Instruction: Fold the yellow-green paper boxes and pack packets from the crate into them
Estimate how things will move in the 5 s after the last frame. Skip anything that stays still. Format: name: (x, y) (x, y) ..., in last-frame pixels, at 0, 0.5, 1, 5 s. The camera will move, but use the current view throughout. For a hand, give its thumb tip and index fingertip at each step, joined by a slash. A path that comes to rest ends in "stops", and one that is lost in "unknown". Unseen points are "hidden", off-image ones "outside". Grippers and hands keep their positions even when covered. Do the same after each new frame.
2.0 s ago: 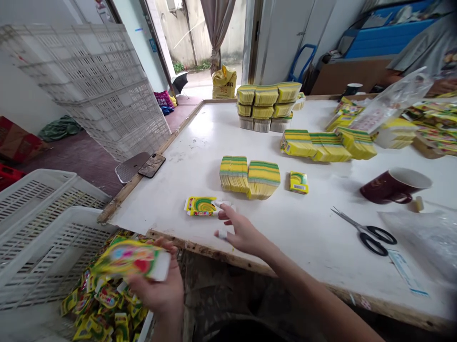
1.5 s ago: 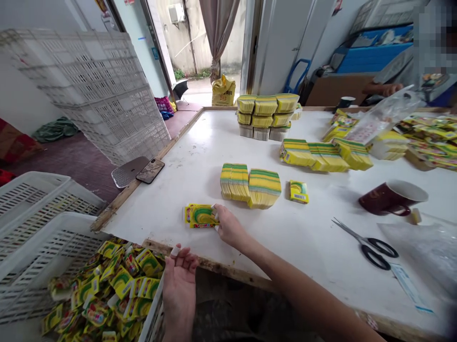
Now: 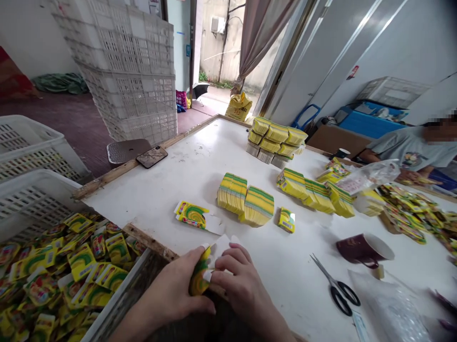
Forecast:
yellow-green paper box: (205, 267) (213, 275) (204, 278) hidden
yellow-green paper box: (196, 217) (196, 217) (196, 217) (166, 269)
left hand: (206, 298)/(205, 248) (210, 293)/(217, 258) (208, 288)/(207, 256) unknown
right hand: (218, 274)/(208, 273) (211, 263)/(208, 242) (210, 289)/(198, 260) (174, 284)/(176, 251)

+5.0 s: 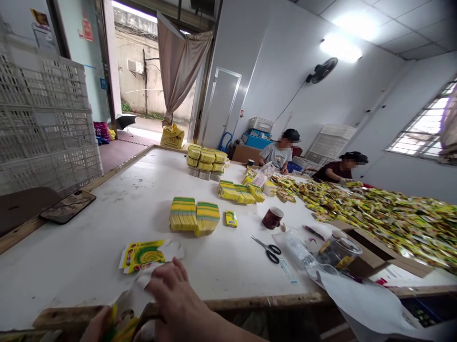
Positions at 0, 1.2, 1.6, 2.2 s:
yellow-green paper box: (130, 314) (120, 341) outside hidden
right hand: (143, 330)/(139, 290) outside outside/(123, 324) (161, 261)/(152, 257)

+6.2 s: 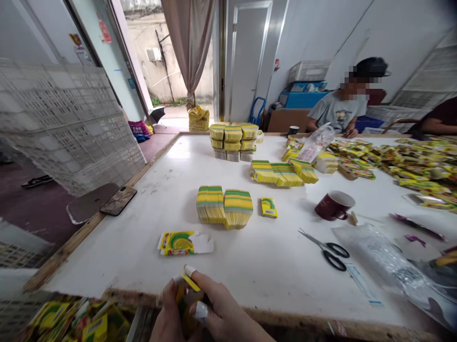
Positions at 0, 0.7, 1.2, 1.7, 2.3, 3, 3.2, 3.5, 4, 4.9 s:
yellow-green paper box: (184, 243) (184, 243) (184, 243) (184, 243) (177, 243) (164, 261) (146, 309) (147, 322) (182, 281) (206, 297)
left hand: (192, 305)/(180, 273) (189, 311)/(174, 277) (189, 304)/(172, 273) (191, 303)/(170, 275) (93, 320)/(53, 314) (141, 296)/(153, 279) (104, 325)/(139, 276) (115, 318)/(145, 299) (157, 288)/(165, 276) (205, 312)/(194, 276)
right hand: (188, 305)/(179, 271) (201, 306)/(181, 295) (198, 299)/(184, 292) (191, 288)/(186, 259) (191, 249)/(187, 237) (179, 280)/(180, 251) (166, 337)/(168, 292) outside/(170, 314) (209, 274)/(203, 279) (212, 268)/(191, 268)

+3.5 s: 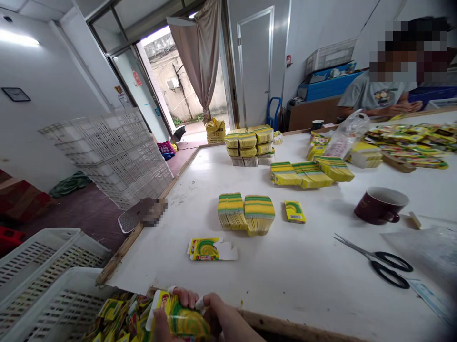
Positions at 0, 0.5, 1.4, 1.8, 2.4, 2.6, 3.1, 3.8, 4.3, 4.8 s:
yellow-green paper box: (181, 317) (208, 284) (231, 301) (229, 306) (225, 286) (222, 284) (222, 291) (223, 289) (221, 292) (210, 302)
left hand: (158, 308)/(179, 297) (188, 288)/(194, 279) (233, 318)/(220, 280) (235, 329)/(223, 286) (223, 298)/(216, 280) (222, 297)/(209, 276) (226, 303)/(208, 275) (234, 313)/(220, 278) (225, 306)/(215, 282) (213, 317)/(202, 286)
right hand: outside/(201, 315) (233, 279)/(227, 284) (234, 272)/(216, 272) (231, 288)/(215, 294) (235, 285)/(228, 278) (231, 279)/(231, 286) (230, 281)/(229, 286) (232, 308)/(217, 286) (248, 298)/(224, 282) (223, 314)/(213, 288)

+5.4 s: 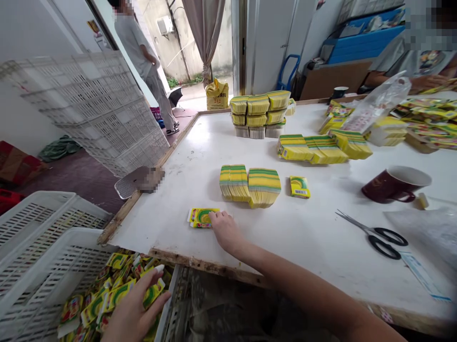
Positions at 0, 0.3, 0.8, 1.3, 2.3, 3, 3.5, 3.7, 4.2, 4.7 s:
yellow-green paper box: (204, 218) (204, 219) (184, 262) (193, 257) (237, 278) (226, 264) (220, 268) (188, 274) hidden hidden
yellow-green paper box: hidden hidden (211, 219) (211, 219) (211, 219) (211, 219) (211, 219) (211, 219) (203, 220) (181, 271)
left hand: (166, 292)/(161, 272) (196, 278)/(193, 261) (174, 269)/(182, 249) unknown
right hand: (215, 223)/(210, 221) (220, 221)/(213, 218) (209, 269)/(203, 243) (209, 274)/(206, 262) (234, 263)/(221, 245) (238, 268)/(218, 243) (234, 279)/(222, 264) (213, 264)/(211, 229) (216, 224)/(208, 218) (201, 311)/(199, 269)

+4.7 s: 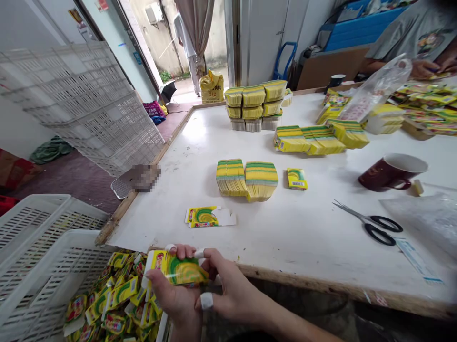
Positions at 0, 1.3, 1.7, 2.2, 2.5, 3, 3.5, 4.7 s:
yellow-green paper box: (179, 268) (236, 264) (222, 260) (219, 262) (215, 257) hidden hidden hidden
yellow-green paper box: (208, 218) (208, 218) (208, 218) (208, 218) (208, 218) (202, 220) (180, 269) (245, 271)
left hand: (148, 271)/(180, 253) (236, 271)/(225, 243) (228, 269)/(210, 243) (221, 272)/(203, 239) (210, 264)/(201, 238) (181, 261)/(167, 247) (166, 265)/(178, 244) (247, 290)/(235, 252)
right hand: (200, 306)/(197, 266) (229, 253)/(221, 237) (231, 278)/(214, 276) (237, 275)/(218, 272) (222, 265)/(210, 229) (221, 221)/(210, 220) (204, 288)/(203, 259) (233, 257)/(225, 236)

